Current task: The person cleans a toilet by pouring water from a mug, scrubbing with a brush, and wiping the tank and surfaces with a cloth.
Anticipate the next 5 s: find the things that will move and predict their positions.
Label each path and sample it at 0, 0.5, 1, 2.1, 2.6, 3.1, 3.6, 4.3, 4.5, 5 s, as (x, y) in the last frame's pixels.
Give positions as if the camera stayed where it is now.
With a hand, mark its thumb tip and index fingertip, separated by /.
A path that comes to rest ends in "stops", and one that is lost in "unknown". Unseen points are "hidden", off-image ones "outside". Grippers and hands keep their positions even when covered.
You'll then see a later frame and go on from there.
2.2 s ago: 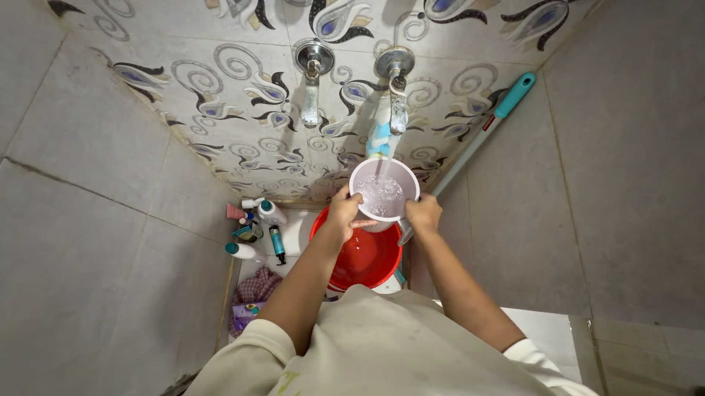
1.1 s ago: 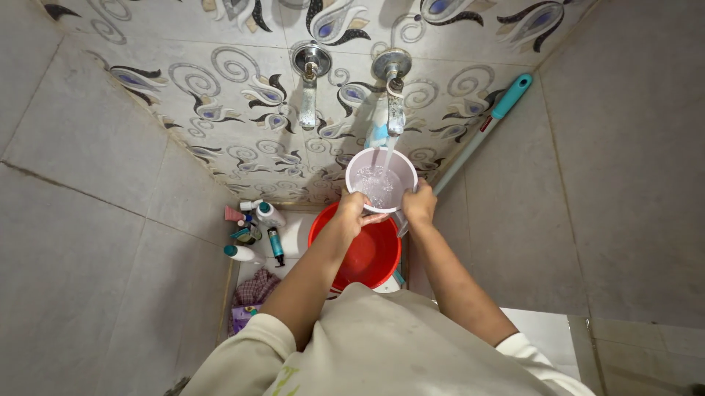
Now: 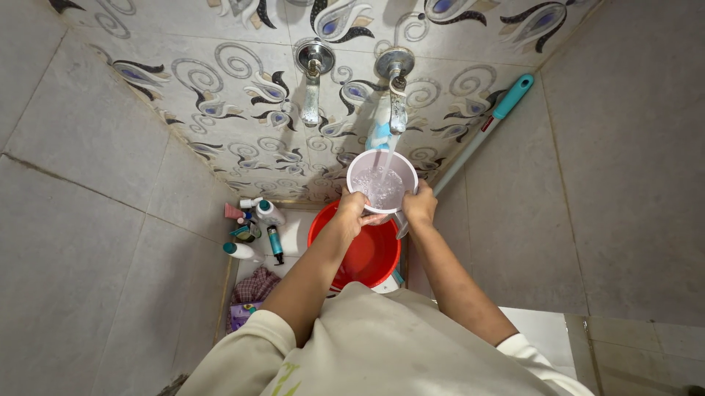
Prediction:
pale pink plastic mug: (382, 183) (382, 185) (384, 185) (391, 175) (392, 174) (384, 187) (404, 232) (472, 375) outside outside
left hand: (365, 201)/(360, 186) (367, 203)/(360, 185) (367, 204)/(359, 184) (370, 192)/(364, 170) (371, 192)/(366, 169) (362, 202)/(358, 180) (375, 238)/(380, 213) (444, 370)/(460, 339) outside outside
right hand: (410, 191)/(413, 180) (410, 193)/(413, 181) (411, 194)/(413, 183) (400, 82)/(403, 73) (392, 76)/(407, 82) (410, 176)/(438, 166) (415, 260)/(411, 267) outside outside outside

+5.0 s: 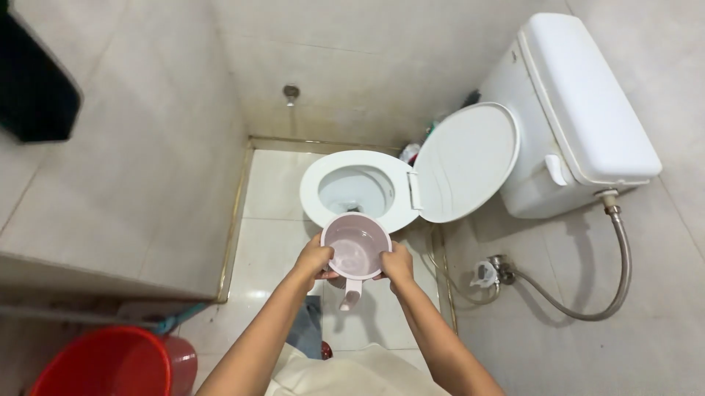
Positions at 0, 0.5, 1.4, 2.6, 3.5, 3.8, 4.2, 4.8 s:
pale pink plastic mug: (356, 247) (387, 205) (423, 205) (433, 199) (433, 199) (434, 198) (431, 194) (432, 186)
left hand: (332, 253)/(333, 230) (367, 220)/(374, 226) (411, 209)/(413, 206) (418, 202)/(414, 196) (415, 200)/(407, 196) (418, 200)/(408, 192) (417, 197)/(404, 190) (418, 188)/(407, 182)
right hand: (384, 255)/(375, 245) (404, 218)/(404, 214) (451, 201)/(441, 190) (465, 204)/(461, 196) (506, 157)/(503, 151) (438, 198)/(430, 196) (452, 182)/(446, 176) (439, 185)/(433, 183)

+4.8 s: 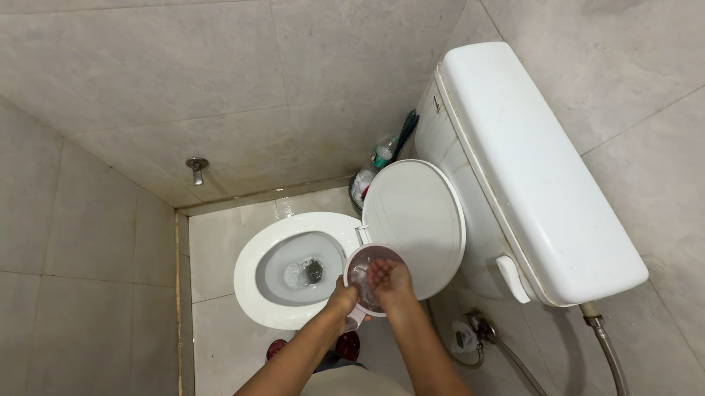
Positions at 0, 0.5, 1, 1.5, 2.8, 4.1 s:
pale pink plastic mug: (376, 279) (377, 279) (381, 284) (366, 297) (334, 311) (203, 370)
white toilet lid: (414, 225) (414, 225) (414, 225) (414, 225) (414, 225) (303, 266)
left hand: (356, 294)/(347, 276) (355, 295)/(348, 274) (358, 299)/(356, 278) (342, 311)/(334, 290) (311, 336)/(309, 310) outside/(190, 390)
right hand: (389, 262)/(380, 262) (443, 233)/(436, 220) (385, 278)/(377, 278) (462, 251)/(452, 240) (404, 246)/(394, 239) (251, 311)/(256, 293)

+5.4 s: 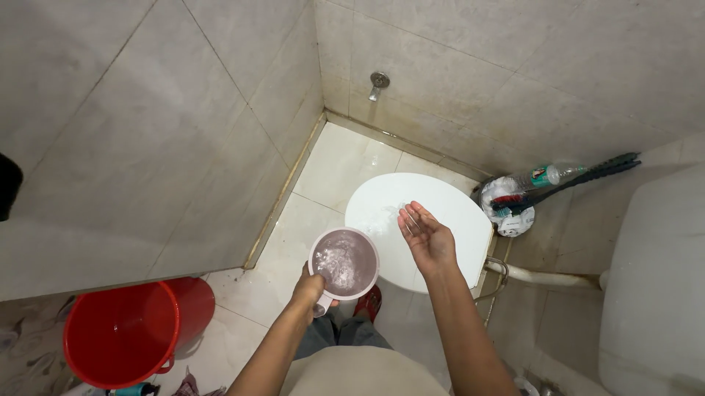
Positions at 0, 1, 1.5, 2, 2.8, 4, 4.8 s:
pale pink plastic mug: (344, 264) (363, 270) (402, 294) (419, 292) (452, 301) (437, 305) (431, 303)
left hand: (322, 285)/(317, 262) (339, 288)/(335, 261) (373, 305)/(376, 272) (393, 298)/(391, 271) (427, 303)/(424, 276) (410, 304)/(407, 276) (406, 306)/(407, 275)
right hand: (425, 216)/(412, 206) (457, 229)/(449, 224) (397, 262)/(388, 260) (533, 270)/(519, 257) (491, 288)/(491, 286) (500, 261)/(494, 260) (414, 275)/(415, 283)

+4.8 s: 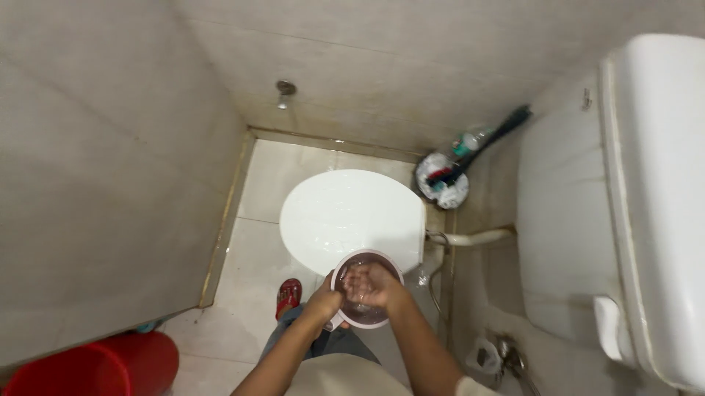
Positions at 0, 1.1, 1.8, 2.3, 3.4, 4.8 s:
pale pink plastic mug: (366, 289) (295, 309) (253, 300) (265, 265) (266, 272) (365, 290)
white toilet lid: (352, 223) (352, 223) (352, 223) (367, 220) (364, 222) (499, 222)
left hand: (340, 298)/(341, 268) (271, 325)/(274, 297) (226, 329)/(227, 297) (245, 285)/(239, 258) (243, 295)/(239, 272) (334, 291)/(340, 263)
right hand: (349, 266)/(350, 274) (297, 272)/(300, 278) (315, 233)/(312, 221) (303, 246)/(295, 229) (291, 235)/(281, 226) (410, 286)/(411, 278)

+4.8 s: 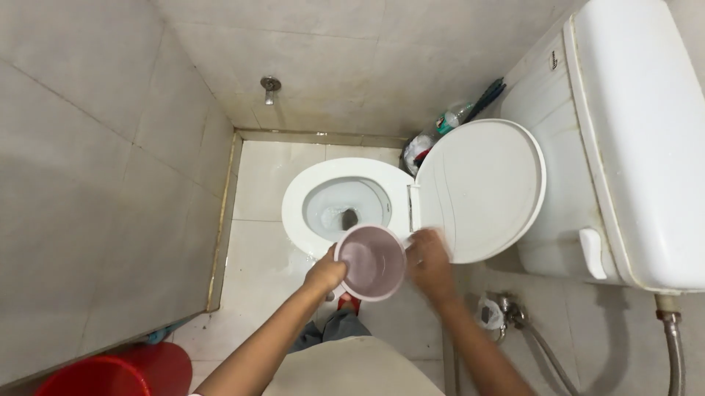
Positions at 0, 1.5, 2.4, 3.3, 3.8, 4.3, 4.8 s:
pale pink plastic mug: (370, 263) (397, 266) (357, 265) (322, 272) (360, 271) (330, 277) (368, 262)
left hand: (342, 266)/(343, 242) (370, 275)/(367, 253) (337, 273)/(330, 255) (301, 290)/(293, 270) (331, 284)/(328, 254) (307, 290)/(298, 269) (340, 271)/(346, 255)
right hand: (411, 251)/(412, 243) (372, 258)/(366, 260) (362, 243)/(356, 251) (331, 219)/(321, 220) (341, 274)/(337, 273) (388, 234)/(381, 226) (379, 297)/(381, 286)

